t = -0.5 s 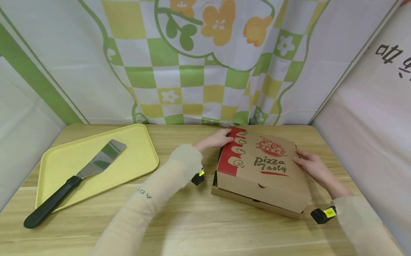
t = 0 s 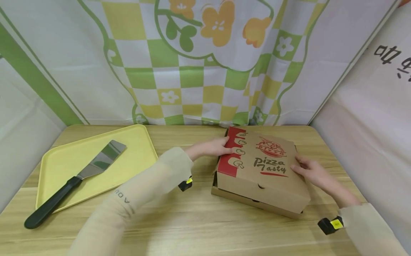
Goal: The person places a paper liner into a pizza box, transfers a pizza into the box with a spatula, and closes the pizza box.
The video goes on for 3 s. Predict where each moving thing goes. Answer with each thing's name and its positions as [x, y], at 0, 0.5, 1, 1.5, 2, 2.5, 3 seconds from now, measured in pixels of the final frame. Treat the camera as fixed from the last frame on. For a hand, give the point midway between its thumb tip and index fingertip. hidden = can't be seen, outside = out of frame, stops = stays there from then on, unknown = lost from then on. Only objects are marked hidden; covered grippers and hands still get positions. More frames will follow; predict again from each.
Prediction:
left hand: [226, 142] [227, 149] [225, 159] [223, 161] [222, 162] [221, 166] [221, 169]
right hand: [285, 159] [282, 166] [282, 177] [282, 180] [281, 181] [280, 183] [277, 185]

